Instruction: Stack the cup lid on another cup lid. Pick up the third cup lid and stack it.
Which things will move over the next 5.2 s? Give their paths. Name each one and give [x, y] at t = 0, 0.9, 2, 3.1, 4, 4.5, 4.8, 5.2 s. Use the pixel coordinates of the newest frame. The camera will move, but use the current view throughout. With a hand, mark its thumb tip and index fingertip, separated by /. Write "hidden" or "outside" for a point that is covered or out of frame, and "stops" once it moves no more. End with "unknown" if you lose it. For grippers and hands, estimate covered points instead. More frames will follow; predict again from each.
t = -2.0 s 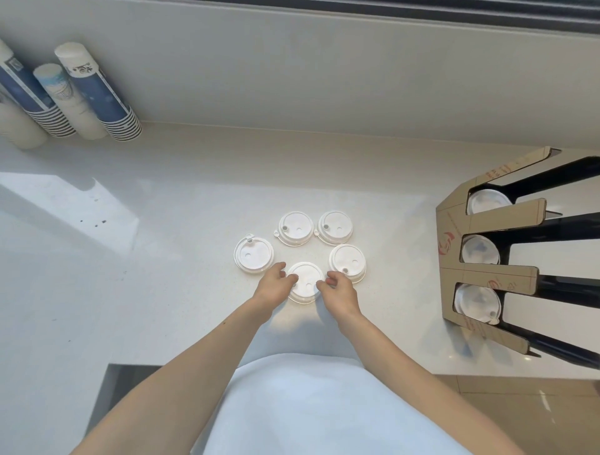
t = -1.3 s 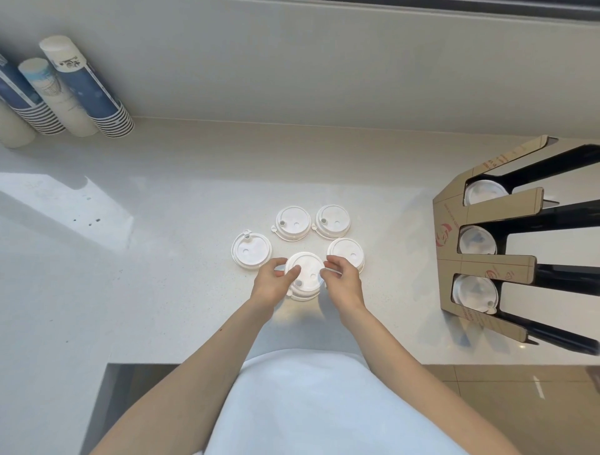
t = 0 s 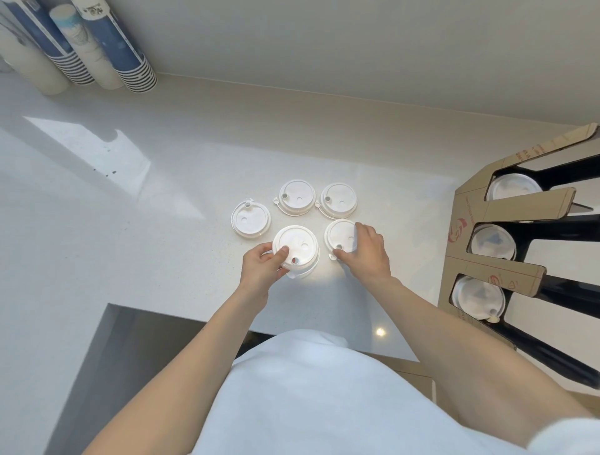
white plastic cup lid: [295, 248] [269, 227] hidden hidden hidden hidden hidden hidden
white plastic cup lid: [342, 237] [292, 219] [229, 213] [193, 215] [184, 208] [196, 201] hidden hidden
white plastic cup lid: [250, 219] [250, 219] hidden [248, 218] [246, 207] [217, 187] [222, 190] [232, 190]
left hand: [286, 250]/[282, 249] [265, 221]/[270, 218] [215, 212]/[226, 205] [179, 216]/[182, 207] [171, 204]/[175, 197] [187, 185]/[196, 177] [199, 176]/[209, 163] [205, 177]/[210, 169]
right hand: [338, 250]/[353, 233] [290, 238]/[299, 210] [242, 221]/[247, 200] [240, 231]/[270, 207] [234, 219]/[256, 197] [214, 210]/[222, 179] [222, 209]/[226, 184] [237, 186]/[250, 175]

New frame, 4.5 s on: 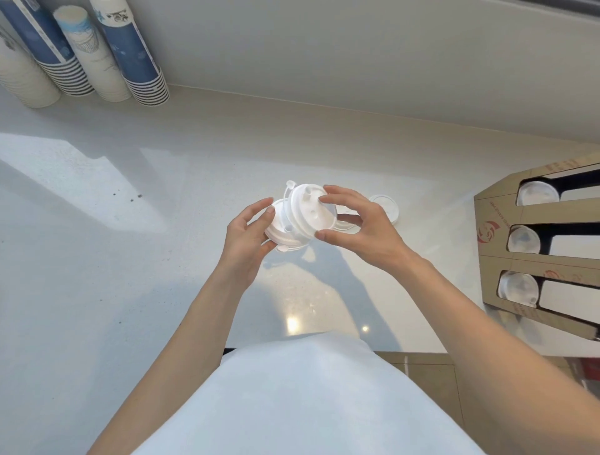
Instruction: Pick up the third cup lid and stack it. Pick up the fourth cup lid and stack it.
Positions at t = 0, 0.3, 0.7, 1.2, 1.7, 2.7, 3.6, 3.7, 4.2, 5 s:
white plastic cup lid: [312, 210] [323, 213] [332, 213] [339, 221] [341, 221] [339, 209] [338, 213] [337, 217] [312, 214] [309, 202]
left hand: [274, 209]/[274, 200] [298, 201]/[303, 187] [308, 202]/[316, 193] [317, 201]/[323, 199] [330, 216]/[325, 196] [327, 224]/[322, 187] [321, 217]/[325, 202] [320, 220]/[323, 205] [298, 220]/[297, 210] [295, 206]/[294, 197]
right hand: [319, 234]/[320, 202] [334, 233]/[329, 207] [345, 210]/[349, 197] [356, 205]/[347, 191] [354, 200]/[352, 192] [355, 203]/[354, 186] [351, 214]/[353, 195] [350, 214]/[352, 197] [349, 220]/[362, 203] [338, 223]/[345, 205]

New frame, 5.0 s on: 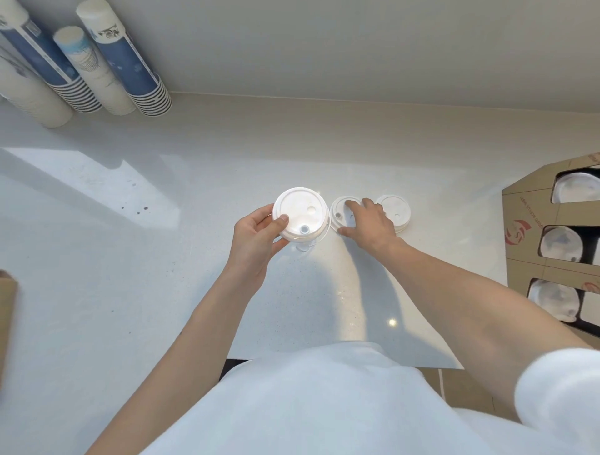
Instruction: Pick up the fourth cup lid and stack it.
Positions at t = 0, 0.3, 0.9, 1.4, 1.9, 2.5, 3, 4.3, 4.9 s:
white plastic cup lid: [346, 213] [345, 214] [347, 197] [331, 208] [337, 209] [343, 205] [342, 203] [352, 203] [359, 206]
left hand: [285, 220]/[286, 208] [286, 218]/[284, 207] [294, 210]/[291, 197] [301, 199]/[305, 177] [306, 203]/[319, 187] [324, 210]/[320, 184] [332, 209]/[327, 176] [333, 191]/[339, 167] [349, 208]/[344, 171]
right hand: [342, 228]/[350, 208] [340, 226]/[353, 205] [352, 222]/[359, 185] [343, 237]/[340, 202] [352, 215]/[346, 196] [362, 201]/[363, 179] [360, 202]/[361, 176] [362, 228]/[382, 181] [375, 211]/[388, 183]

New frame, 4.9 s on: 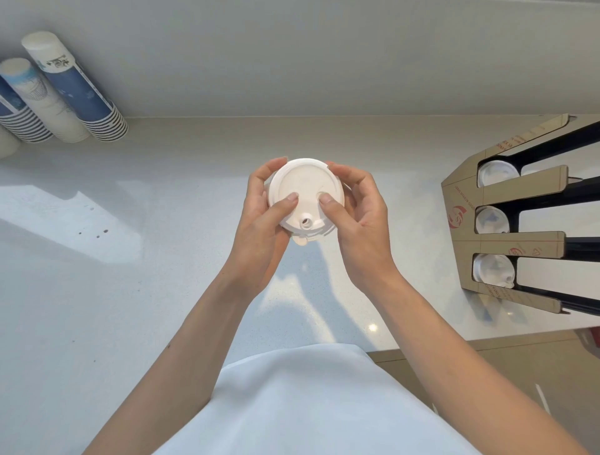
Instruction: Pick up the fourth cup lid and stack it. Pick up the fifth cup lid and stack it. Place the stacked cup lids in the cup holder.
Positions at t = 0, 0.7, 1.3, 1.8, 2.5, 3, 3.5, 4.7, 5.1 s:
white plastic cup lid: [307, 195] [312, 199] [293, 207] [295, 207] [289, 208] [297, 200] hidden hidden hidden
white plastic cup lid: hidden hidden [349, 211] [348, 211] [345, 205] [354, 182] [325, 196] [544, 296] outside
left hand: [297, 197]/[289, 165] [297, 204]/[295, 189] [285, 212]/[277, 202] [288, 213]/[277, 203] [281, 214]/[269, 203] [287, 195]/[272, 176] [283, 176]/[300, 168] [539, 305]/[530, 247] outside
right hand: [321, 198]/[329, 173] [333, 195]/[337, 179] [342, 220]/[362, 201] [342, 224]/[359, 210] [341, 218]/[353, 196] [355, 213]/[363, 171] [337, 234]/[335, 180] outside outside

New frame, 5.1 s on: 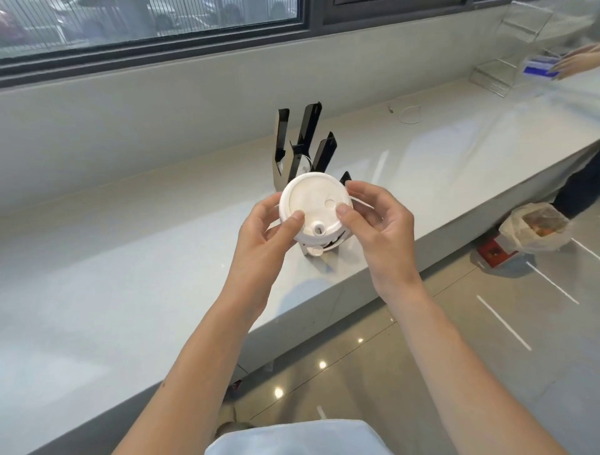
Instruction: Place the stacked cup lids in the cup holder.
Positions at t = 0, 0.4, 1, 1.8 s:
white plastic cup lid: [316, 207] [332, 216] [332, 207] [324, 226]
left hand: [298, 212]/[295, 197] [316, 213]/[319, 213] [319, 204]/[320, 211] [315, 224]/[306, 227]
right hand: [340, 208]/[346, 188] [349, 206]/[346, 196] [341, 198]/[343, 194] [334, 219]/[340, 213]

